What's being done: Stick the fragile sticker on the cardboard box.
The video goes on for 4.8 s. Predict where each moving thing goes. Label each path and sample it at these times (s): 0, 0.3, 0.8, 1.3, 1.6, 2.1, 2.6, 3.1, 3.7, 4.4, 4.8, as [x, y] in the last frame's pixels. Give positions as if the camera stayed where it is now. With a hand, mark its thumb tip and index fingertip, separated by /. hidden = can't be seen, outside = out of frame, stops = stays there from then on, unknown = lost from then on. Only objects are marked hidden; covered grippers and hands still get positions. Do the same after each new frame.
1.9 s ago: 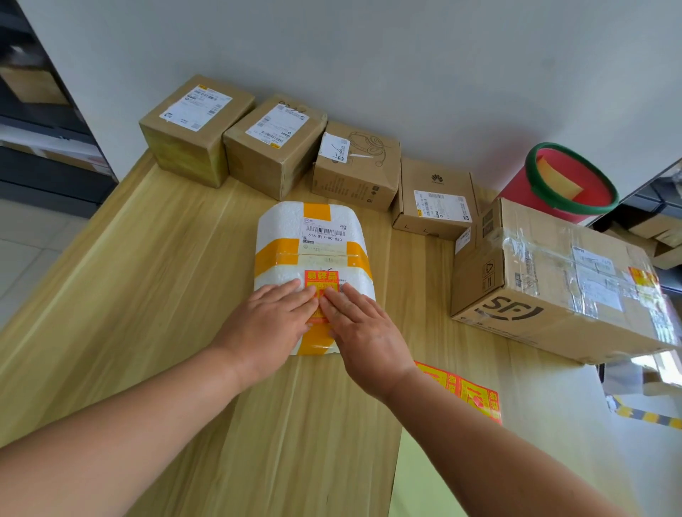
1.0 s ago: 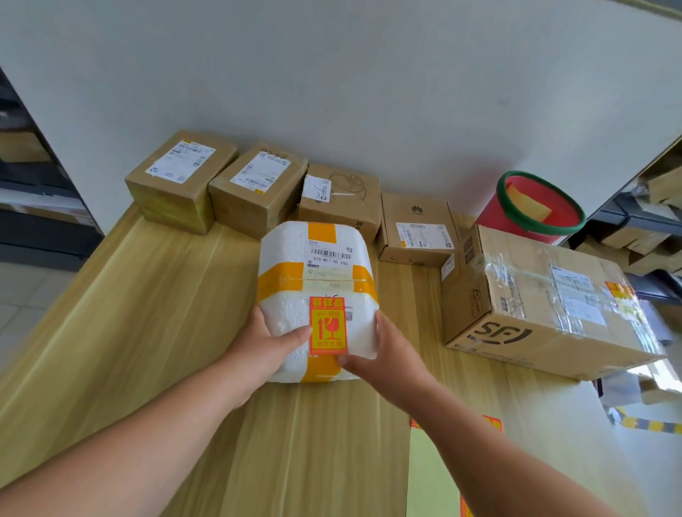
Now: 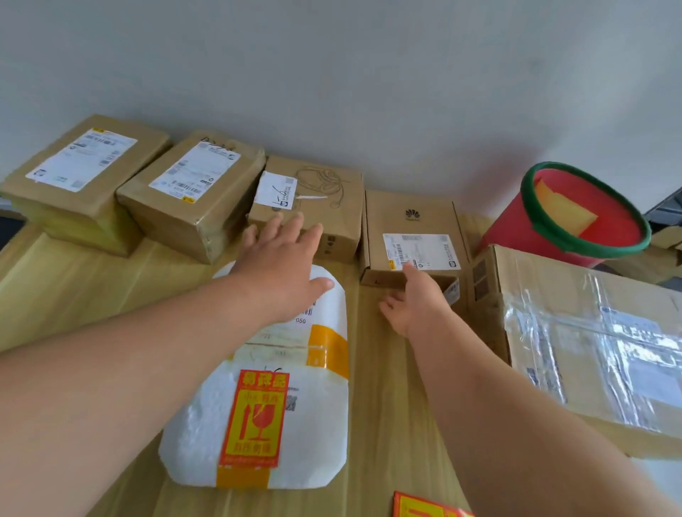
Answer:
white foam package with orange tape: [266, 373] [266, 373] [266, 373] [266, 373] [266, 373] [290, 357] [357, 338] [367, 338] [385, 354] stops
flat Huawei cardboard box: [412, 239] [413, 223] [420, 210] [351, 171] [128, 230] outside [93, 394] [125, 417] outside outside outside
left hand: [332, 271]/[317, 212] [337, 249]/[323, 199] [335, 241]/[314, 193] [268, 156]/[228, 173] [114, 240]/[110, 243] outside [77, 405]/[69, 395] [125, 439]/[124, 448] outside outside outside
right hand: [398, 264]/[403, 277] [401, 240]/[399, 261] [417, 218]/[418, 244] [377, 214]/[361, 232] [238, 282]/[241, 301] [225, 493]/[214, 417] [323, 443]/[325, 373] [279, 453]/[290, 383] outside outside outside

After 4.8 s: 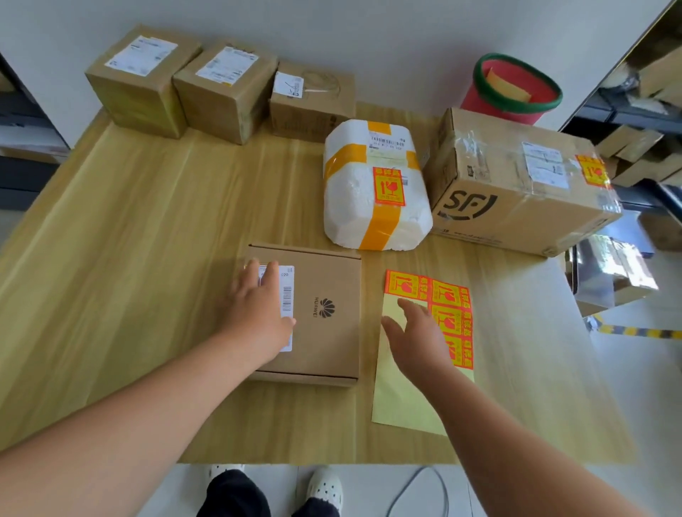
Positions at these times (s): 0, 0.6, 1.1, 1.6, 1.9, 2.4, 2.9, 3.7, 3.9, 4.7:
yellow sticker backing sheet: [421, 357] [421, 357] [417, 374] [417, 393] [401, 401] [419, 428] [425, 427] [442, 359] [468, 355] [468, 355]
red and yellow fragile sticker: [408, 286] [408, 286] [411, 304] [461, 302] hidden hidden hidden [551, 283] [500, 280] [298, 288]
red and yellow fragile sticker: [451, 295] [451, 295] [450, 311] hidden hidden hidden hidden [440, 301] [435, 294] [435, 294]
left hand: [292, 310]/[269, 254] [398, 331]/[377, 299] [404, 333]/[404, 323] [451, 320]/[459, 310] [460, 327]/[482, 320] [492, 337]/[509, 330] [505, 337]/[535, 339] [428, 273]/[401, 265] [436, 264]/[421, 272] [273, 292]/[268, 298]
right hand: [385, 313]/[402, 296] [429, 386]/[459, 344] [437, 396]/[459, 354] [460, 315]/[459, 300] [474, 309]/[468, 305] [498, 327]/[503, 324] [520, 326]/[525, 338] [588, 312]/[591, 313] [527, 314]/[530, 313] [329, 293]/[330, 303]

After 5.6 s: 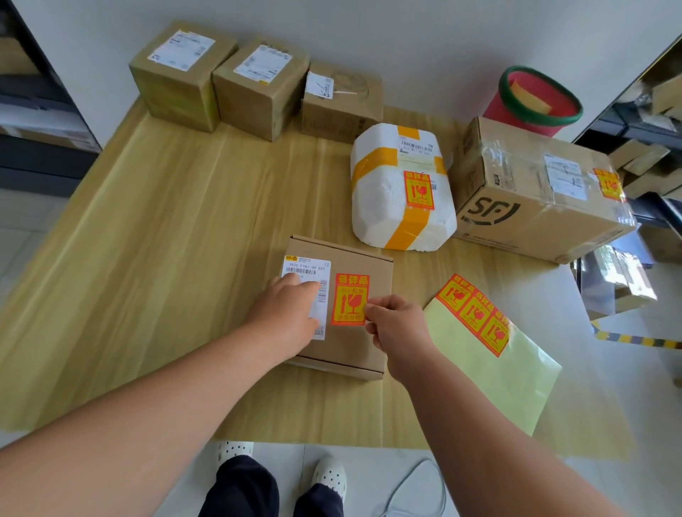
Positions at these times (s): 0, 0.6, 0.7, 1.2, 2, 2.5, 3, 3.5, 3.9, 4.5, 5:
flat Huawei cardboard box: [336, 306] [336, 306] [336, 306] [336, 306] [336, 306] [336, 306] [336, 306] [336, 306] [336, 306] [307, 265] [291, 177]
red and yellow fragile sticker: [351, 300] [347, 302] [347, 304] [347, 304] [346, 306] [345, 306] [345, 306] [345, 306] [343, 307] [319, 263] [307, 180]
left hand: [315, 313]/[312, 287] [313, 325]/[311, 294] [314, 325]/[311, 295] [314, 324]/[311, 295] [313, 321]/[312, 297] [344, 304]/[347, 279] [340, 323]/[350, 296] [332, 358]/[341, 317] [322, 364]/[257, 299] [295, 331]/[260, 292] [277, 217]/[253, 190]
right hand: [369, 308]/[363, 307] [366, 307]/[361, 305] [365, 309]/[360, 305] [365, 311]/[361, 307] [361, 307]/[371, 310] [351, 311]/[352, 286] [351, 325]/[348, 298] [352, 368]/[350, 326] [352, 378]/[392, 322] [334, 326]/[353, 288] [310, 225]/[331, 205]

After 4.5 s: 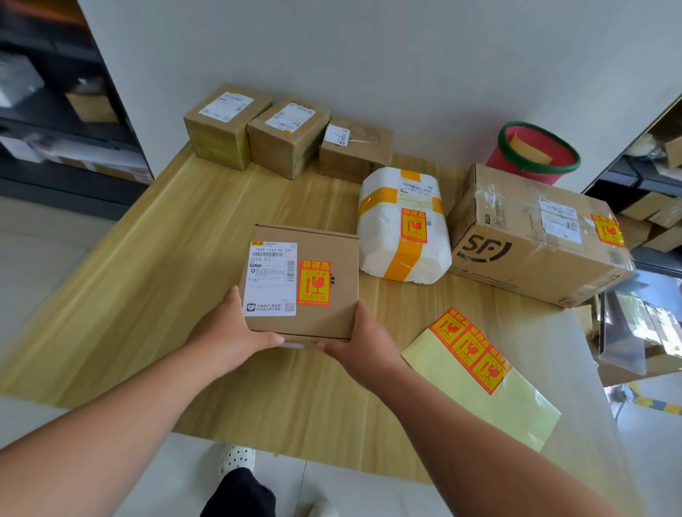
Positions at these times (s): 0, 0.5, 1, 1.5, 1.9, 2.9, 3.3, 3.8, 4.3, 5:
flat Huawei cardboard box: [302, 284] [302, 213] [308, 211] stops
cardboard box with headset drawing: [356, 148] [356, 148] [356, 148] [356, 146] [372, 128] [269, 253] [287, 278] [318, 335] [308, 325] [308, 325]
red and yellow fragile sticker: [314, 284] [315, 214] [321, 214] stops
left hand: [283, 341]/[258, 304] [283, 242]/[266, 219] [302, 197]/[286, 172] [341, 149]/[324, 144] [352, 134]/[345, 130] [205, 238]/[201, 207] [244, 324]/[236, 226] [270, 333]/[313, 275] [451, 359]/[459, 292] [442, 342]/[419, 321]
right hand: [319, 340]/[342, 308] [312, 252]/[332, 235] [326, 208]/[339, 204] [375, 150]/[388, 154] [391, 142]/[393, 146] [298, 301]/[322, 294] [324, 307]/[370, 272] [363, 360]/[369, 328] [460, 364]/[469, 343] [467, 380]/[493, 351]

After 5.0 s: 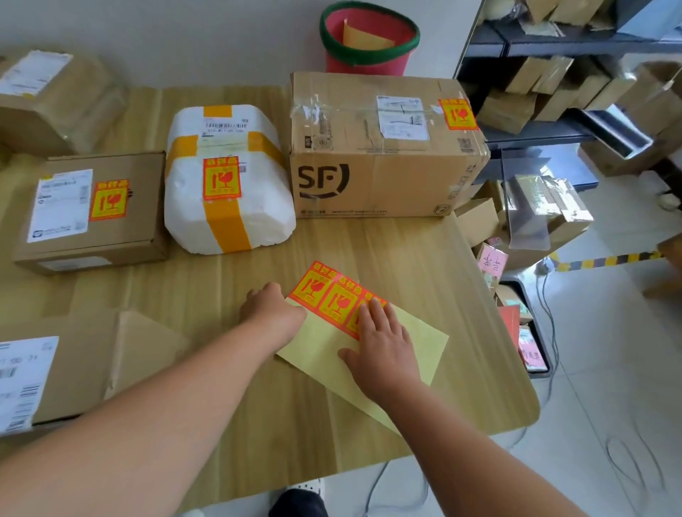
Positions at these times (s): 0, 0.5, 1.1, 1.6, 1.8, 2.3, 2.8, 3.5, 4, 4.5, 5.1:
yellow sticker backing sheet: [357, 346] [355, 340] [330, 376] [310, 350] [291, 341] [277, 362] stops
red and yellow fragile sticker: [314, 285] [319, 277] [321, 265] [323, 251] [336, 232] [282, 211] [18, 264] outside [97, 329] [94, 345] [96, 338]
left hand: [300, 308]/[277, 290] [299, 305]/[304, 305] [292, 288]/[302, 286] [239, 290]/[244, 279] [211, 277]/[215, 267] [182, 252]/[170, 233] outside outside [7, 397]/outside [25, 404]/[12, 305] [26, 406]/[13, 307]
right hand: [339, 339]/[364, 295] [338, 331]/[350, 297] [301, 270]/[294, 271] [354, 241]/[340, 255] [378, 220]/[368, 238] [311, 199]/[289, 214] outside/[8, 322] outside [109, 338]/[101, 345] [111, 347]/[107, 357] [118, 338]/[110, 352]

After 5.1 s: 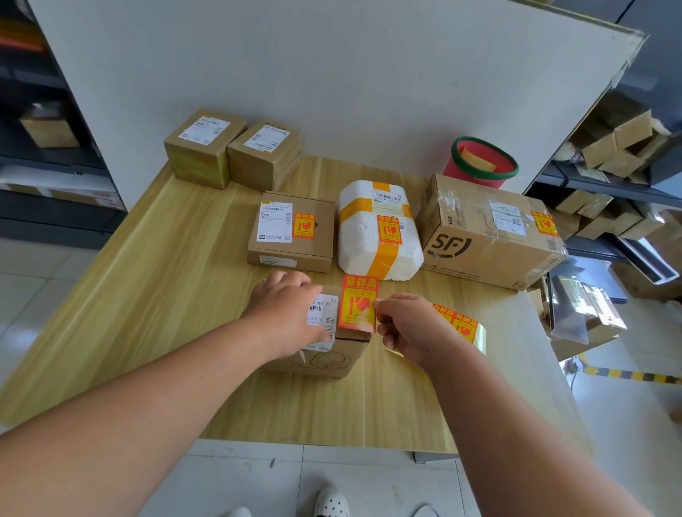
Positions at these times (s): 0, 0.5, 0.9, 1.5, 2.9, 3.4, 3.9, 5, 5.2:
cardboard box with headset drawing: [318, 334] [318, 334] [318, 334] [318, 334] [318, 334] [318, 334] [366, 211] [355, 119] [352, 126]
red and yellow fragile sticker: [359, 304] [354, 311] [353, 312] [355, 314] [356, 316] [356, 316] [403, 197] [378, 118] [374, 120]
left hand: [336, 329]/[323, 276] [335, 329]/[322, 276] [335, 329]/[322, 276] [335, 328]/[323, 275] [346, 318]/[340, 275] [296, 305]/[239, 280] [326, 190]/[309, 191] [329, 110]/[330, 106] [329, 113]/[327, 110]
right hand: [373, 307]/[373, 312] [370, 313]/[367, 319] [368, 310]/[367, 316] [369, 305]/[375, 305] [359, 325]/[361, 287] [371, 321]/[375, 303] [396, 212]/[395, 209] [378, 124]/[379, 120] [375, 126]/[372, 126]

